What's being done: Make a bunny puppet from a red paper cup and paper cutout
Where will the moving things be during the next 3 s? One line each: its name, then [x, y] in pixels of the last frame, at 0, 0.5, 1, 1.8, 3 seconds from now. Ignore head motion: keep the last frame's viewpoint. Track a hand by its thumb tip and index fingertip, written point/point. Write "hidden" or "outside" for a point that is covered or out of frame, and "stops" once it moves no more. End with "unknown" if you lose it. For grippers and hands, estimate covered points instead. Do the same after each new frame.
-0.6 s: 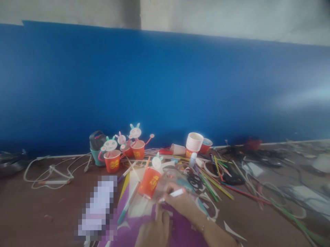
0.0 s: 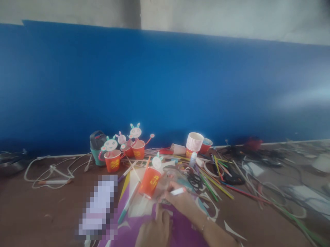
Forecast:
white marker pen: [176, 192] [176, 192] [175, 193] [185, 182] [183, 180]
left hand: [162, 221]/[162, 217] [162, 222]/[162, 217] [161, 221]/[162, 217] [160, 223]/[164, 214] [162, 222]/[170, 220]
right hand: [166, 193]/[169, 196] [167, 194]/[171, 196] [166, 195]/[169, 197] [177, 176]/[180, 186] [174, 176]/[176, 181]

